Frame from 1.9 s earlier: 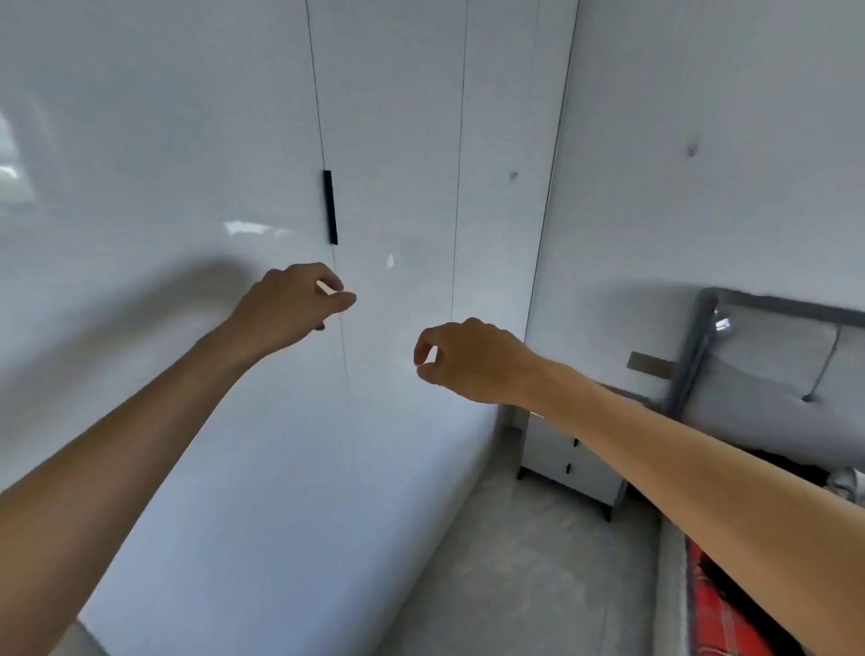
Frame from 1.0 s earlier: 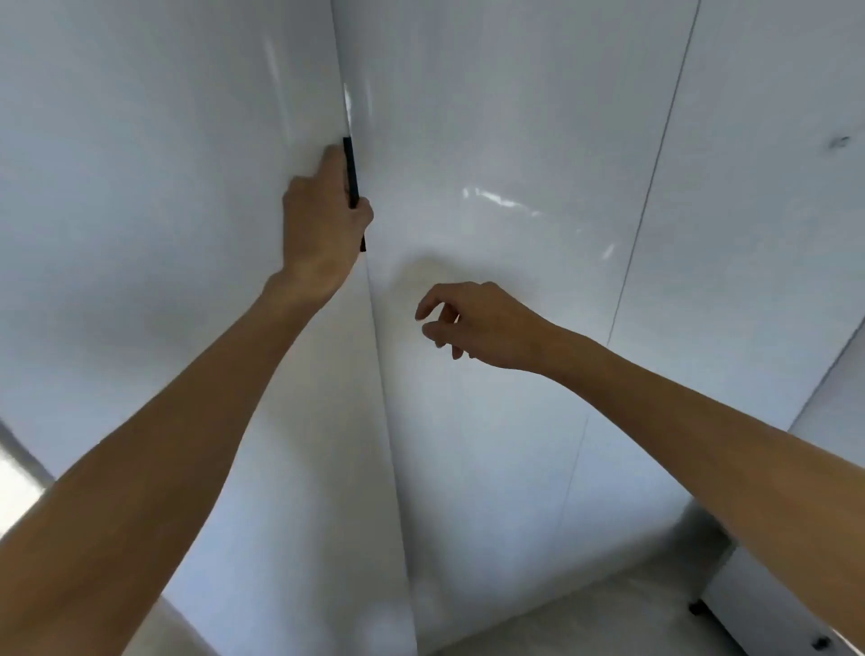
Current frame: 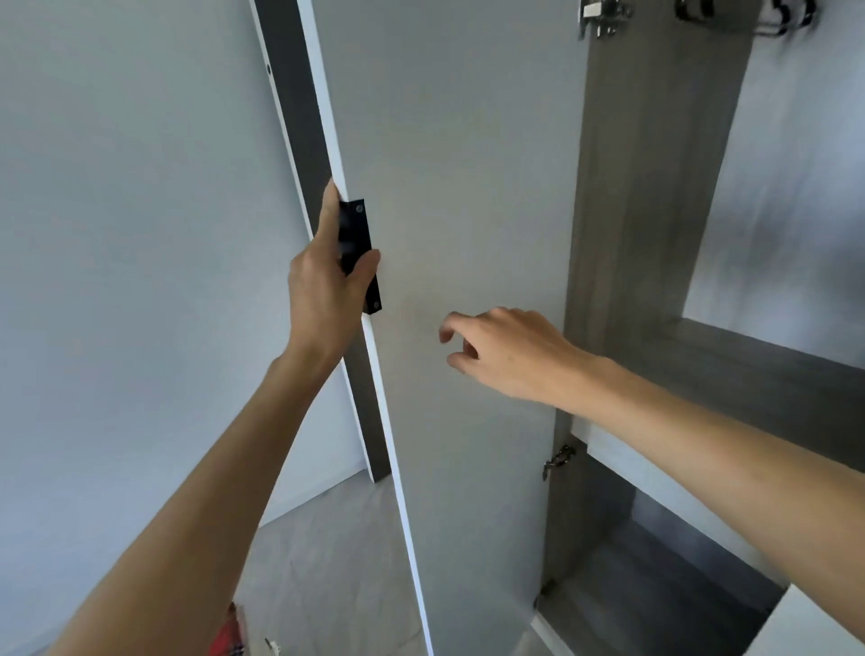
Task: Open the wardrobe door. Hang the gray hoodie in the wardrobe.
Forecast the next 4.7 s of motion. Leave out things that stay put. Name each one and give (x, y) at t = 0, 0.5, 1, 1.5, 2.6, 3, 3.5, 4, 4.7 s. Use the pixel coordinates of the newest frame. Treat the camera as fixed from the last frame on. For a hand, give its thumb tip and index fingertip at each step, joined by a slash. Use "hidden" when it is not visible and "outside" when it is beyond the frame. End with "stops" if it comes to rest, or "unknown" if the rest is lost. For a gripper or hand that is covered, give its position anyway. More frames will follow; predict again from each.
white wardrobe door with black handle: (466, 284) (430, 276) (487, 277) stops
plain white wardrobe door: (804, 629) (804, 629) (804, 629) outside hidden hidden hidden hidden hidden
left hand: (366, 255)/(328, 182) (377, 254)/(335, 183) (761, 336)/(763, 337) outside unknown
right hand: (449, 346)/(440, 331) (511, 337)/(504, 332) outside outside unknown

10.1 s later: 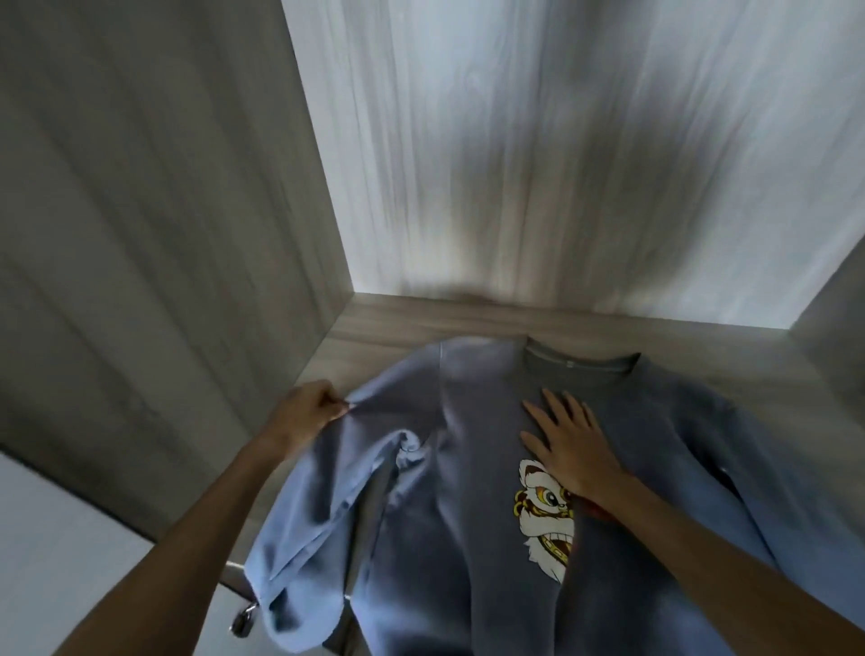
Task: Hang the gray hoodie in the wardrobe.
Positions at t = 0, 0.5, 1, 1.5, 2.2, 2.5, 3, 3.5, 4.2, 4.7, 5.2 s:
gray sweatshirt with lion print: (561, 521) (584, 514) (685, 467) (685, 467) (685, 467) (685, 467) (685, 467) (685, 467) (627, 462) (688, 376) (708, 349)
black clothes hanger: hidden hidden hidden hidden hidden hidden (790, 270) (627, 360) (680, 354) (557, 321) (567, 304)
left hand: (348, 407)/(337, 414) (510, 419)/(505, 390) outside outside outside outside (693, 287)/(674, 297) (579, 330)/(568, 340) (525, 328)/(512, 330) (552, 290)/(544, 301) (576, 275)/(549, 289)
right hand: (528, 430)/(527, 398) (642, 381)/(632, 368) outside unknown

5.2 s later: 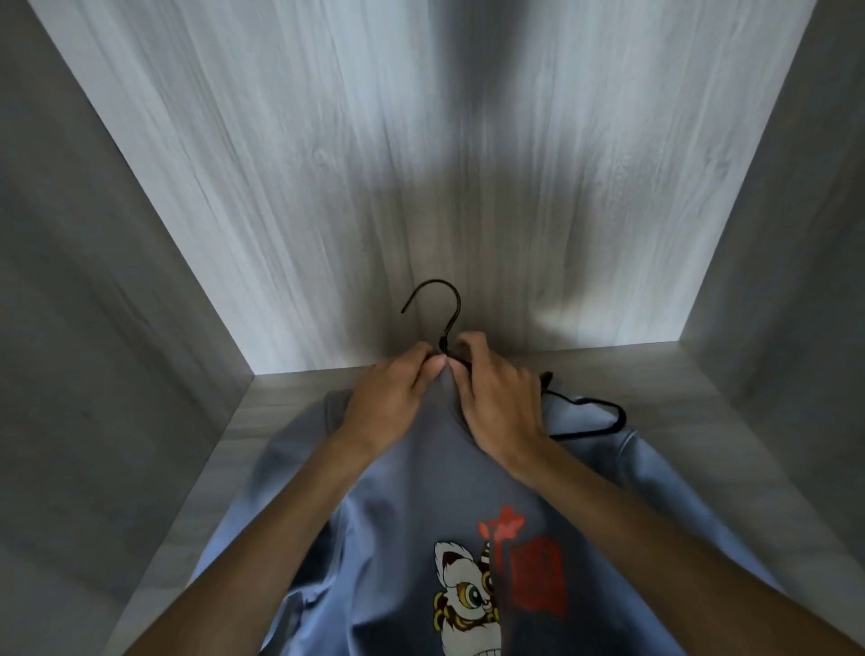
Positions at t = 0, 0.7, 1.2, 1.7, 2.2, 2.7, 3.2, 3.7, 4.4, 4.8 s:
gray sweatshirt with lion print: (487, 575) (502, 583) (497, 586) (488, 587) (488, 589) (479, 594) (477, 581) (477, 573) outside hidden
black clothes hanger: (453, 379) (406, 365) (397, 369) (382, 379) (394, 385) (438, 363) (483, 343) (469, 341) (479, 313) (607, 244)
left hand: (449, 355)/(431, 367) (394, 322)/(392, 363) (392, 343)/(383, 378) (377, 345)/(366, 379) (391, 351)/(377, 385) (389, 364)/(386, 373) (390, 366)/(368, 378) (379, 362)/(357, 378) (364, 350)/(352, 357) (352, 304)/(326, 335)
right hand: (452, 358)/(458, 351) (521, 380)/(518, 381) (597, 369)/(613, 384) (572, 377)/(581, 397) (536, 404)/(551, 386) (508, 379)/(525, 365) (558, 369)/(572, 362) (639, 375)/(640, 383) (624, 350)/(654, 372) outside

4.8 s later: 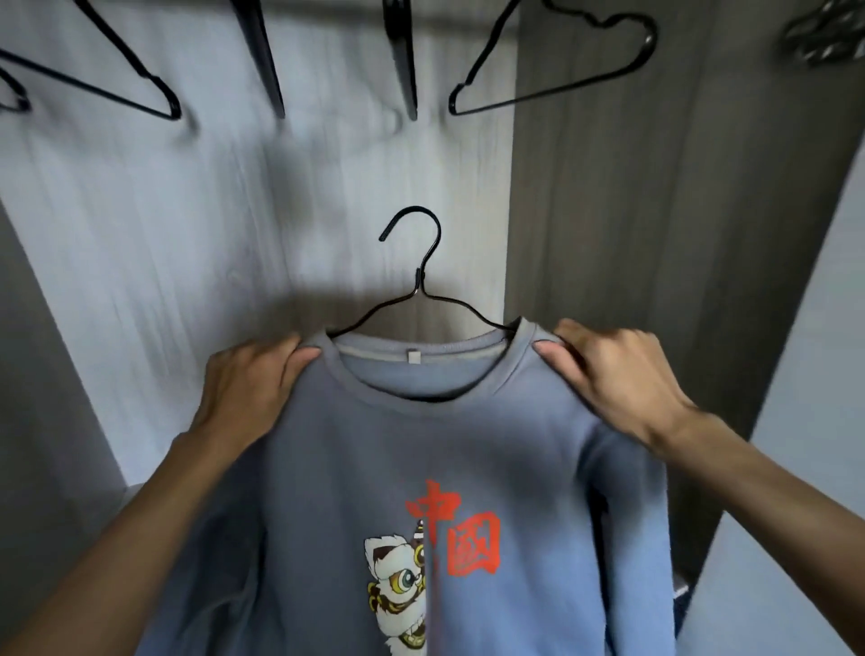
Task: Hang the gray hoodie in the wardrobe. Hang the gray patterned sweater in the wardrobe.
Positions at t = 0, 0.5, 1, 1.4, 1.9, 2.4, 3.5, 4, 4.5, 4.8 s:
gray sweatshirt with lion print: (430, 561) (775, 637) (790, 302) (669, 178) (616, 194) (620, 214) (624, 262) stops
black clothes hanger: (420, 304) (733, 115) outside outside outside stops
left hand: (311, 341)/(285, 369) (504, 218)/(470, 213) (683, 139)/(615, 93) (636, 87)/(602, 30) (605, 132)/(572, 90) (614, 161)/(577, 122) (785, 519)/(764, 515) unknown
right hand: (537, 346)/(564, 356) outside outside outside outside (670, 106)/(678, 63) outside/(855, 609) unknown

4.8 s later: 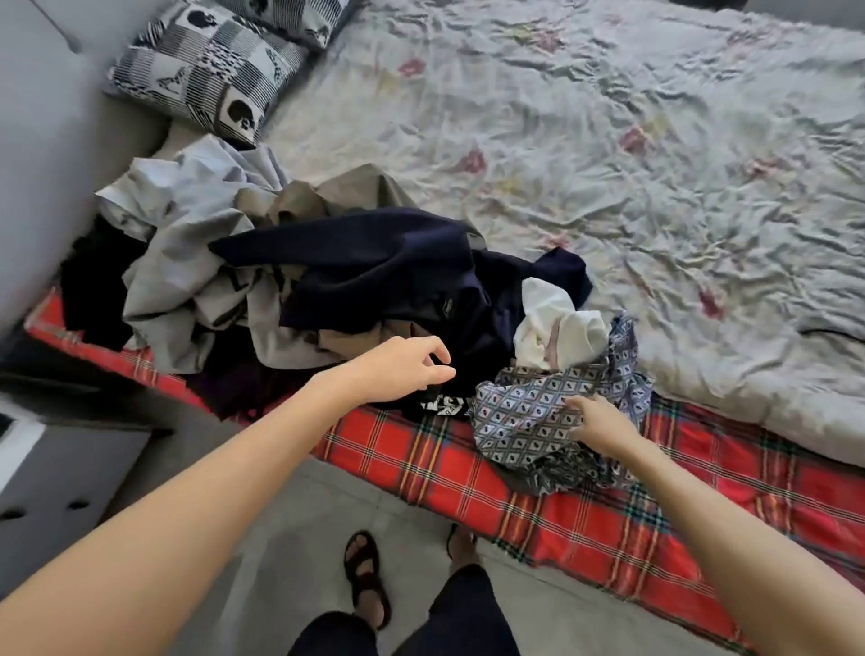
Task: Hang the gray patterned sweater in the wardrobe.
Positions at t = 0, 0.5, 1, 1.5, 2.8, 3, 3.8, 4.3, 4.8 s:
gray diamond-patterned sweater: (554, 422) (562, 417) (632, 347) (225, 352) hidden hidden hidden hidden hidden
left hand: (454, 369)/(449, 367) (474, 346)/(471, 349) (637, 336)/(632, 310) outside unknown
right hand: (573, 433)/(567, 403) (555, 394)/(571, 398) (733, 230)/(685, 233) (184, 332)/(250, 319) unknown

